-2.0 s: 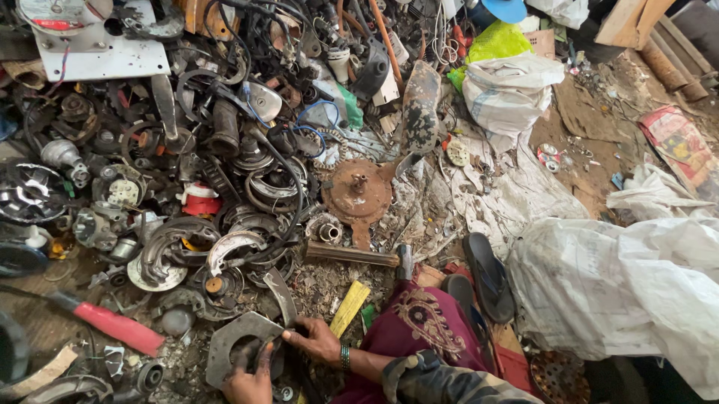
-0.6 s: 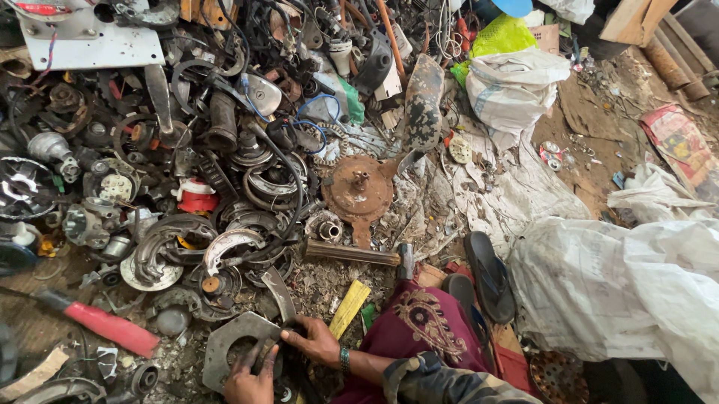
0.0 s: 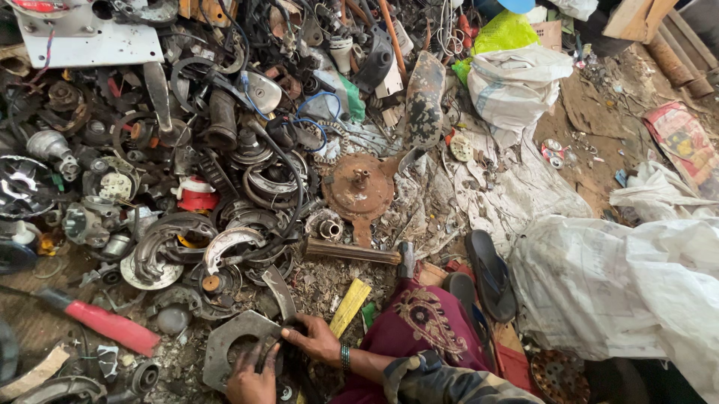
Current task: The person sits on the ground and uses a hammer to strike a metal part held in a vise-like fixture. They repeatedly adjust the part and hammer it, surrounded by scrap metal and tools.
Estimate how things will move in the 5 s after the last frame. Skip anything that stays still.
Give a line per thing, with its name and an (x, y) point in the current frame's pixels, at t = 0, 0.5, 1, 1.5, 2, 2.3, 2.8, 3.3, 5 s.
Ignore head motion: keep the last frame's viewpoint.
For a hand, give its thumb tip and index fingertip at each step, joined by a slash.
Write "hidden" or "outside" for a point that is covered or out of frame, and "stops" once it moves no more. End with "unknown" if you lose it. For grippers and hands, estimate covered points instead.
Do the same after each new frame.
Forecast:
brake shoe with tan lining: (270, 347) (270, 346) (270, 348) (271, 348) (274, 346) (275, 339) (258, 354) (262, 359) (231, 378)
left hand: (276, 348)/(262, 341) (277, 350)/(262, 342) (274, 347)/(261, 346) (272, 348)/(262, 345) (273, 349)/(265, 349) (283, 345)/(266, 340) (276, 359)/(255, 347) (273, 359)/(252, 359) (245, 378)/(218, 377)
right hand: (283, 333)/(285, 329) (283, 334)/(285, 328) (282, 336)/(285, 329) (283, 336)/(285, 329) (285, 337)/(286, 330) (285, 331)/(288, 325) (412, 169)/(421, 132) (391, 194)/(344, 190) (326, 268)/(327, 271)

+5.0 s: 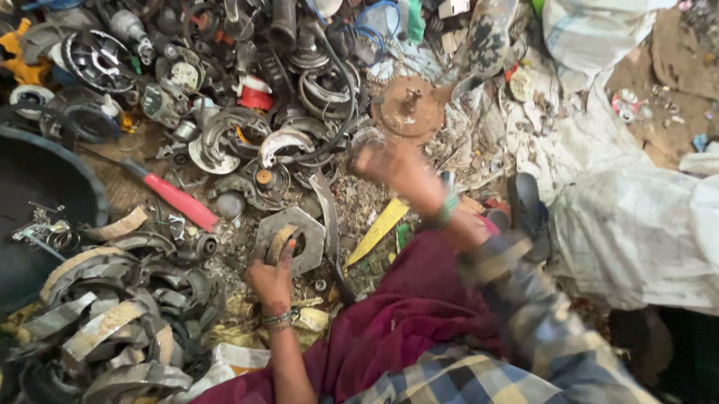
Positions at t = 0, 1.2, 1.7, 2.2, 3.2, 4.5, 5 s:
curved machete with black handle: (331, 236) (331, 236) (331, 236) (331, 236) (362, 204) (347, 221) (323, 216)
left hand: (293, 242)/(269, 240) (296, 249)/(272, 243) (298, 248)/(275, 240) (285, 262)/(269, 249) (279, 263)/(264, 252) stops
right hand: (376, 161)/(375, 167) (522, 92)/(495, 91) (363, 206)/(356, 193) (335, 282)/(347, 260) (353, 293)/(357, 277) (351, 270)/(356, 259) (343, 277)/(350, 266)

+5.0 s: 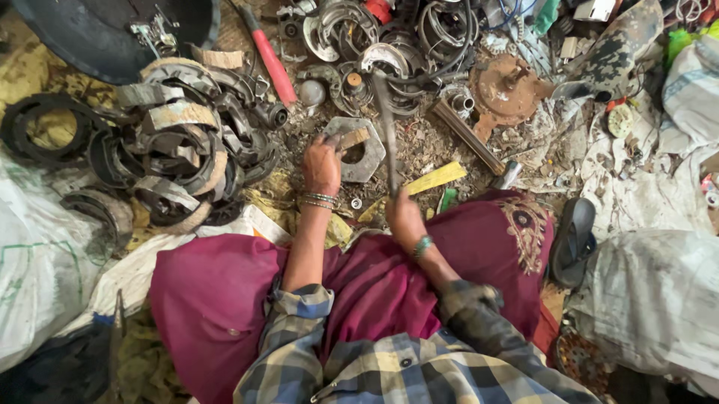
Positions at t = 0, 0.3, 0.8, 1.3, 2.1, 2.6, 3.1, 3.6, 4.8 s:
curved machete with black handle: (390, 140) (478, 154) (489, 146) (447, 134) (408, 147) (420, 144) (407, 142) (402, 143) (435, 125)
right hand: (385, 196)/(395, 191) (406, 194)/(415, 188) (413, 191)/(421, 182) (405, 195)/(414, 188) (399, 195)/(408, 189) (403, 190)/(412, 184) (396, 189)/(405, 182) (394, 191)/(402, 187) (408, 191)/(419, 187)

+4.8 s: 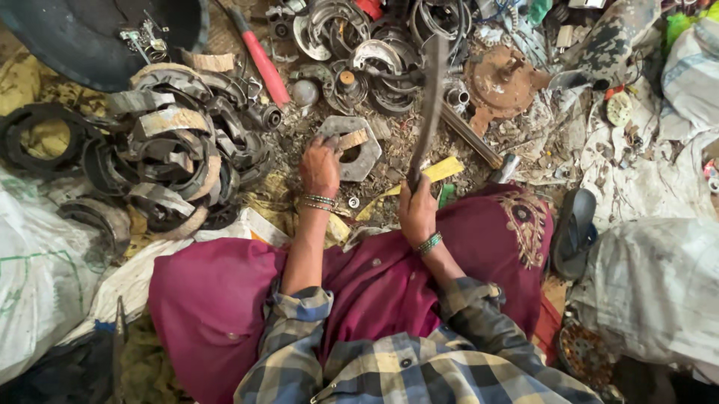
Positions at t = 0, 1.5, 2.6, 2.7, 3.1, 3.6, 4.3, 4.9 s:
curved machete with black handle: (428, 121) (433, 180) (442, 181) (446, 176) (407, 155) (407, 155) (407, 155) (451, 172)
brake shoe with tan lining: (349, 140) (312, 95) (125, 107) (136, 102) (144, 98) stops
bare silver brake shoe: (375, 49) (375, 49) (375, 49) (375, 49) (375, 49) (369, 46) (354, 121) (369, 139)
left hand: (337, 151)/(335, 138) (301, 117)/(287, 110) (148, 109)/(116, 99) (192, 121)/(164, 113) (332, 145)/(323, 122) (330, 140)/(323, 119) (347, 158)/(349, 131) (360, 171)/(352, 154)
right hand: (405, 187)/(416, 183) (421, 176)/(420, 176) (395, 188)/(413, 172) (394, 187)/(411, 171) (382, 171)/(398, 144) (375, 57)/(379, 26) (372, 147)/(365, 134) (426, 184)/(427, 186)

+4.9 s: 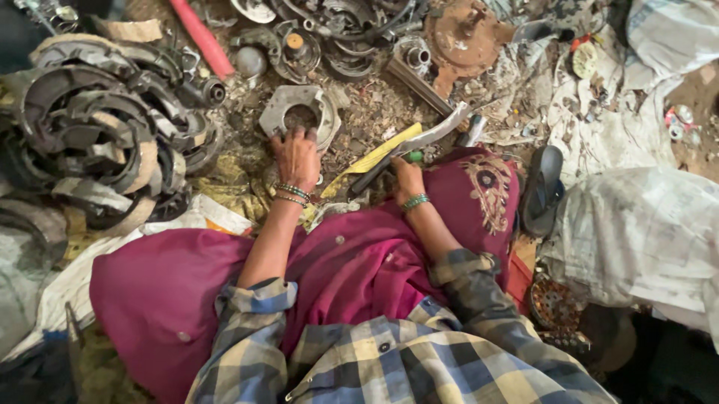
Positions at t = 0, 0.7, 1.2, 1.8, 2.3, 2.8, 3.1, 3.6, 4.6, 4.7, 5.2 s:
curved machete with black handle: (413, 144) (412, 146) (369, 135) stops
hammer with wooden handle: (433, 99) (433, 99) (433, 99) (433, 99) (434, 98) (430, 97) (450, 102) (441, 142) (370, 162) stops
right hand: (395, 158)/(396, 160) (380, 167)/(387, 158) (356, 180)/(367, 165) (425, 105)/(418, 109) (468, 88)/(452, 86) (449, 90)/(437, 98) (479, 99)/(468, 94) (454, 116)/(453, 113) (363, 159)/(365, 153) stops

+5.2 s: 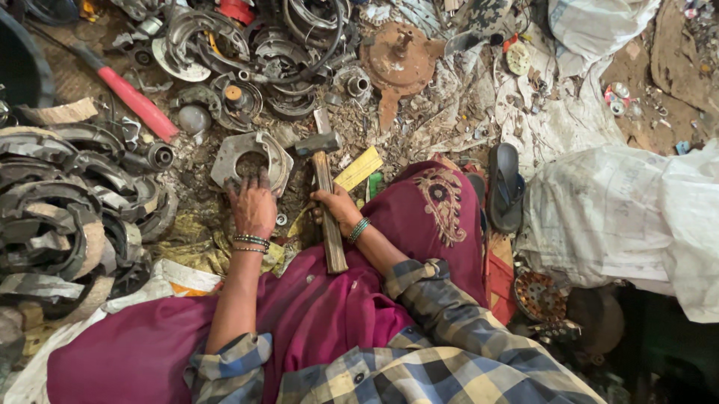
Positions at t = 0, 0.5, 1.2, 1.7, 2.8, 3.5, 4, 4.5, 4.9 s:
hammer with wooden handle: (326, 193) (324, 184) (336, 168) (325, 182) (379, 145) (379, 148) (367, 168) (316, 175) (385, 132)
left hand: (277, 188)/(262, 167) (270, 190)/(262, 177) (266, 192)/(265, 194) (262, 200)/(264, 196) (260, 191)/(263, 194) (265, 186)/(267, 191) (264, 192)/(266, 194) (266, 197)/(262, 195) (265, 188)/(265, 192)
right hand: (314, 194)/(318, 187) (309, 200)/(322, 173) (322, 194)/(333, 171) (311, 194)/(323, 176) (349, 172)/(373, 141) (351, 179)/(367, 154) (354, 185)/(359, 170) (304, 186)/(317, 163) (346, 163)/(362, 139)

